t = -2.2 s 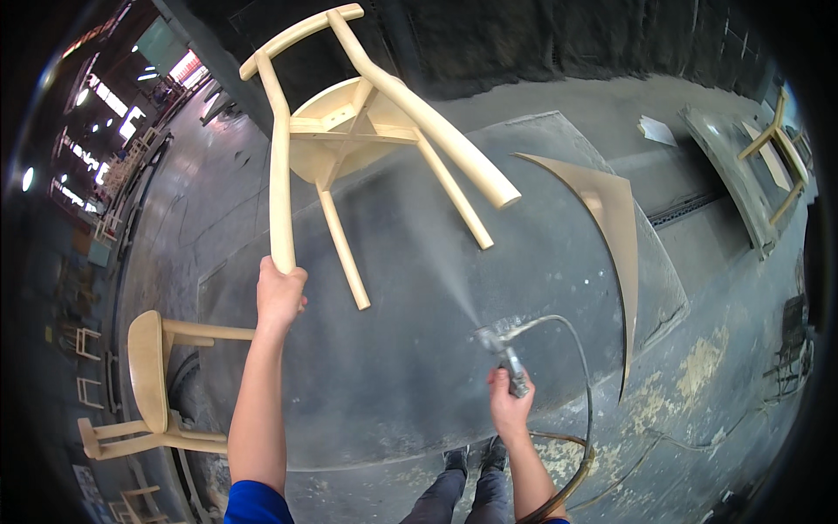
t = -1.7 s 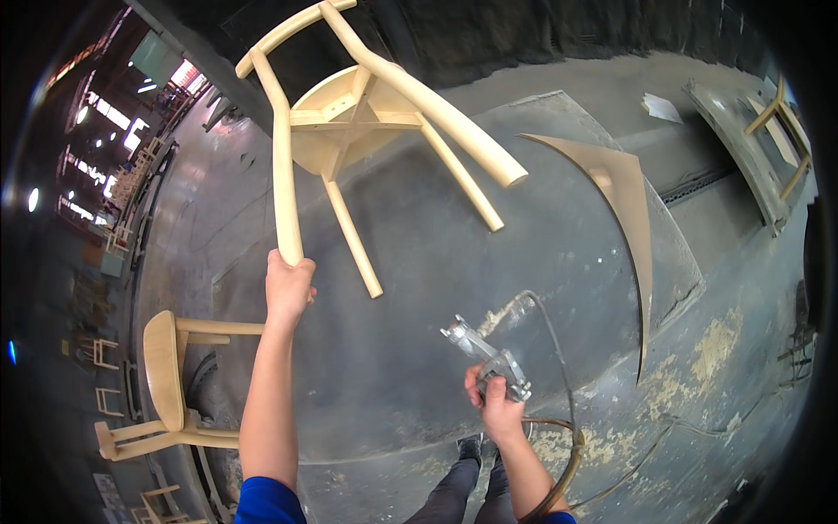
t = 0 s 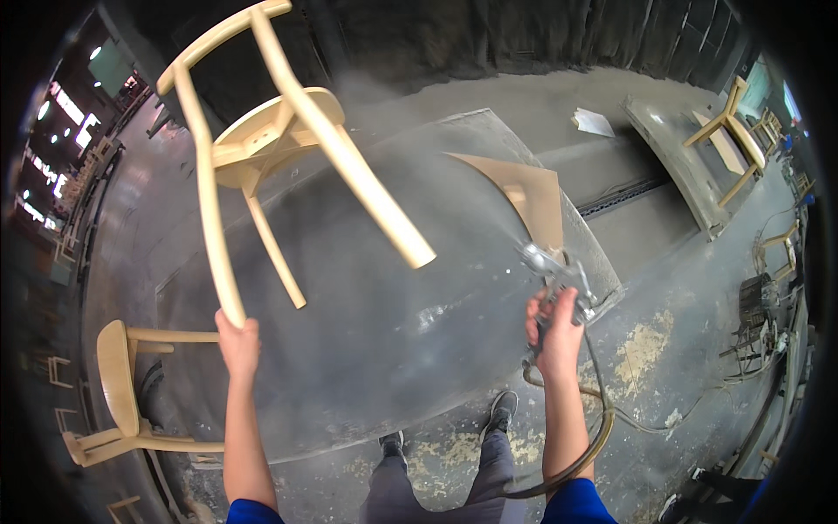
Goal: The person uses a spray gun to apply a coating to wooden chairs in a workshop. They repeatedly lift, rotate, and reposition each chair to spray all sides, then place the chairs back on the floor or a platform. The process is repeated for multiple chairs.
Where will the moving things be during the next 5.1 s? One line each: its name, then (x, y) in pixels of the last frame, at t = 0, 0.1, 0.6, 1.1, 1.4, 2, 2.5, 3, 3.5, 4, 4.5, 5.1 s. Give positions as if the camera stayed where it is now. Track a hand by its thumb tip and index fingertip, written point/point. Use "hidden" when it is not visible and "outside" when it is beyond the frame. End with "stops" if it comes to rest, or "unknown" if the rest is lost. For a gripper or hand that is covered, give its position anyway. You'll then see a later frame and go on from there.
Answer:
light wooden chair: (272, 139) (291, 132) (307, 115) (304, 108) (290, 101) (262, 117) (290, 113) (313, 138) (360, 167) (407, 187) (429, 170) (429, 170)
metal spray gun with hose: (555, 278) (558, 272) (573, 233) (581, 234) (509, 265) (310, 235) (591, 139) (715, 253) (619, 506) outside outside outside
left hand: (251, 320)/(237, 311) (250, 325)/(237, 317) (256, 339)/(245, 336) (256, 326)/(245, 324) (262, 295)/(248, 295) (295, 313)/(276, 311) (312, 342)/(291, 336) (355, 375)/(324, 366) (390, 333)/(371, 331) (416, 333)/(399, 330) (392, 489)/(390, 492) (389, 508)/(389, 506)
right hand: (563, 295)/(541, 305) (564, 285)/(545, 298) (597, 233)/(562, 254) (591, 237)/(567, 254) (523, 288)/(515, 285) (291, 291)/(327, 256) (609, 176)/(568, 186) (743, 280)/(686, 288) (632, 519)/(599, 520) outside outside outside

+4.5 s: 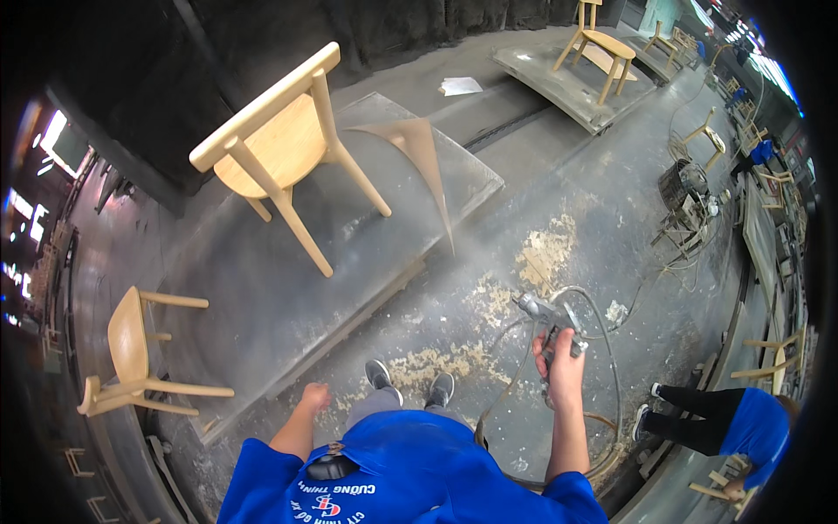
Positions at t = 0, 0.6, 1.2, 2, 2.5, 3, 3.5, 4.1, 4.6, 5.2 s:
metal spray gun with hose: (554, 321) (552, 343) (530, 359) hidden outside (683, 60) (637, 73) (589, 152) (613, 154) (599, 168)
left hand: (326, 383)/(328, 391) (325, 399)/(328, 403) (338, 414)/(340, 417) (342, 369)/(345, 372) (339, 394)/(344, 396) (361, 322)/(364, 326) (383, 357)/(383, 361) (394, 364)/(392, 371) (395, 366)/(396, 372) (379, 370)/(380, 376)
right hand: (570, 325)/(543, 337) (558, 345)/(544, 361) (543, 365)/(530, 375) unknown

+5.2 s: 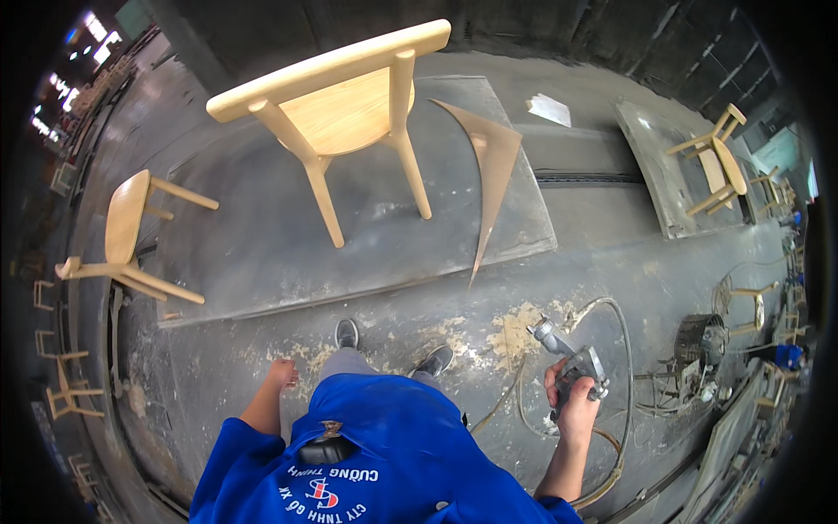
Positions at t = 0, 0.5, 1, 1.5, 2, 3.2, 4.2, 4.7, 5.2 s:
light wooden chair: (347, 115) (347, 115) (357, 106) (281, 155) (275, 174) (311, 143) stops
metal spray gun with hose: (572, 360) (445, 399) (397, 437) (425, 385) (439, 476) (465, 472) (392, 439) (422, 485) (325, 467)
left hand: (293, 358)/(294, 361) (270, 199)/(278, 210) (304, 115)/(322, 119) (249, 180)/(262, 181) (287, 190)/(302, 183) (273, 332)/(275, 333) (260, 362)/(262, 362) (270, 349)/(273, 348) (286, 329)/(290, 331)
right hand: (590, 380)/(554, 374) (447, 411)/(428, 415) (390, 443)/(378, 436) (428, 402)/(405, 396) (444, 505)/(428, 471) (472, 491)/(447, 470) (393, 447)/(383, 449) (418, 499)/(418, 489) (294, 468)/(340, 470)

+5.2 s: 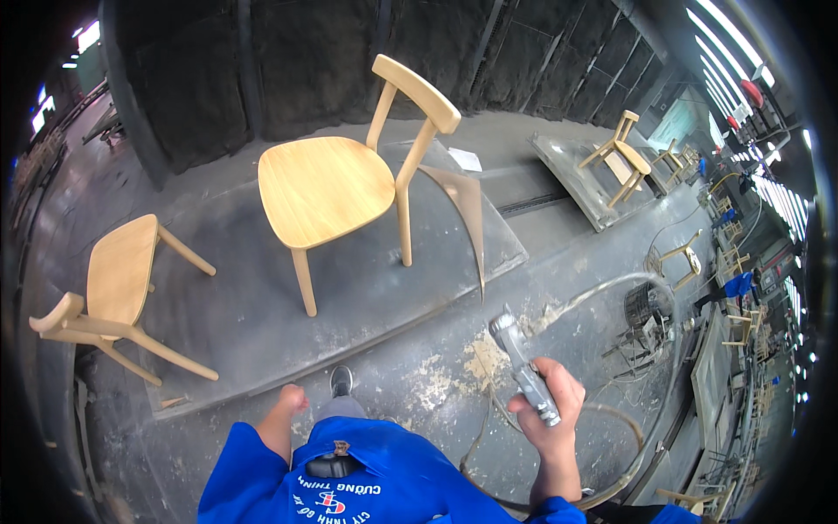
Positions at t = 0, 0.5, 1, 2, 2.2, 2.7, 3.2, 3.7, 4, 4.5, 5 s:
light wooden chair: (327, 190) (327, 190) (327, 190) (327, 190) (331, 187) (325, 201) (307, 231) (387, 190) (399, 188) (409, 181) (423, 146)
metal spray gun with hose: (522, 367) (532, 249) (569, 245) (545, 246) (560, 258) (566, 275) (571, 289) (585, 366) (556, 381) (592, 367) (578, 374)
left hand: (301, 387)/(303, 390) (290, 391)/(293, 392) (308, 344)/(310, 346) (238, 309)/(249, 310) (235, 244)/(247, 250) (261, 222)/(270, 228) (233, 296)/(244, 292) (334, 227)/(335, 231) (318, 231)/(307, 203) (339, 221)/(353, 195) (381, 165)/(386, 159)
right hand: (494, 394)/(530, 365) (536, 267)/(521, 267) (589, 245)/(560, 258) (549, 245)/(538, 261) (563, 259)/(554, 271) (573, 277)/(551, 289) (584, 287)/(561, 299) (605, 366)/(573, 378) (568, 377)/(550, 389) (609, 373)/(578, 375) (591, 378)/(566, 384)

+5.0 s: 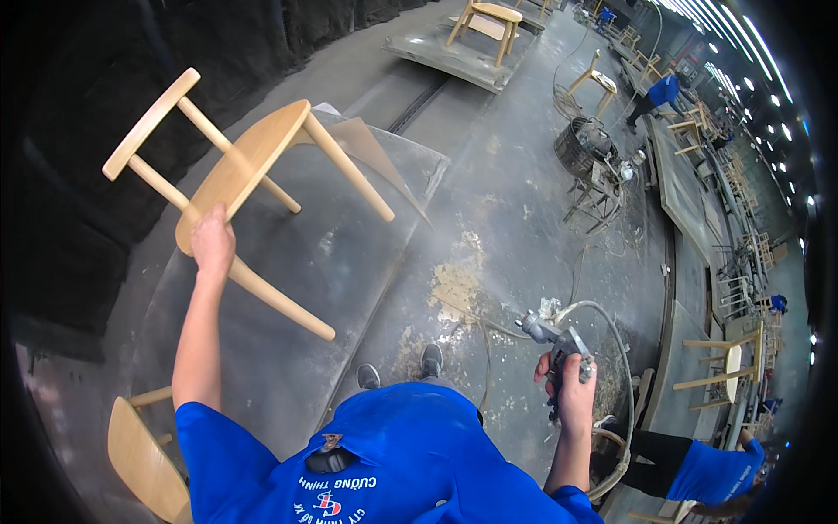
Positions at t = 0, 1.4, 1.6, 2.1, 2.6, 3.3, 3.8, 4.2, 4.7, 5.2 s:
light wooden chair: (244, 173) (198, 142) (197, 135) (206, 135) (216, 135) (308, 170) (329, 144) stops
metal spray gun with hose: (560, 343) (442, 232) (407, 247) (380, 269) (391, 232) (458, 350) (507, 433) (521, 463) (522, 478) (535, 356)
left hand: (222, 222)/(222, 212) (280, 288)/(274, 292) (275, 284)/(268, 288) (284, 289)/(276, 294) (298, 290)/(287, 295) (346, 263)/(330, 260) (291, 382)/(294, 387) (294, 430)/(296, 436) (307, 441)/(311, 440) (309, 375)/(314, 376)
right hand: (577, 351)/(552, 353) (462, 234)/(437, 239) (429, 244)/(405, 251) (380, 267)/(378, 281) (391, 232)/(387, 245) (461, 354)/(458, 359) (520, 448)/(502, 434) (533, 469)/(518, 462) (536, 514)/(521, 464) (601, 426)/(538, 339)

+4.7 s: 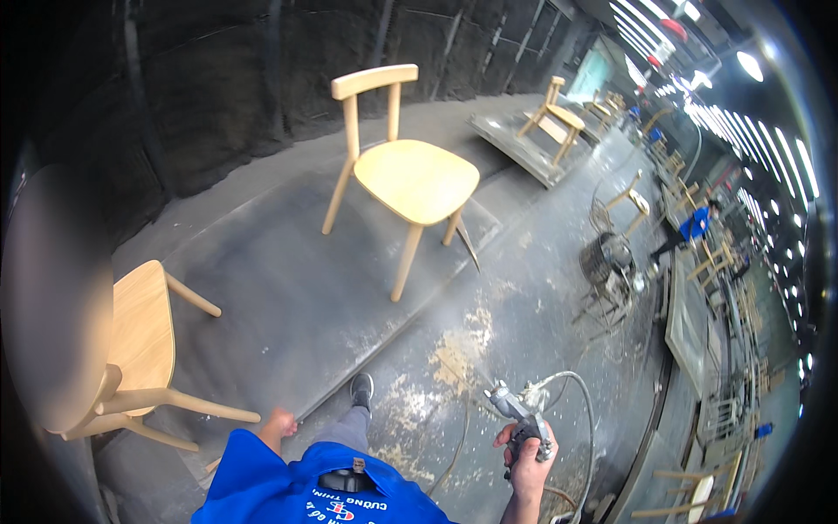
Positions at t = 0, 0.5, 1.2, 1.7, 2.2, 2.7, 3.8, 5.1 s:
metal spray gun with hose: (522, 415) (550, 286) (602, 146) (612, 137) (582, 138) (568, 125) (574, 102) (631, 199)
left hand: (290, 416)/(292, 418) (319, 360)/(321, 364) (339, 333)/(338, 336) (389, 377)/(392, 382) (415, 296)/(412, 305) (437, 344)/(438, 348) (411, 347)/(412, 352) (360, 352)/(361, 357)
right hand: (534, 440)/(520, 415) (585, 302)/(550, 292) (623, 149)/(599, 161) (625, 136)/(609, 146) (598, 129)/(585, 149) (582, 122)/(564, 134) (601, 101)/(571, 106) (638, 195)/(632, 219)

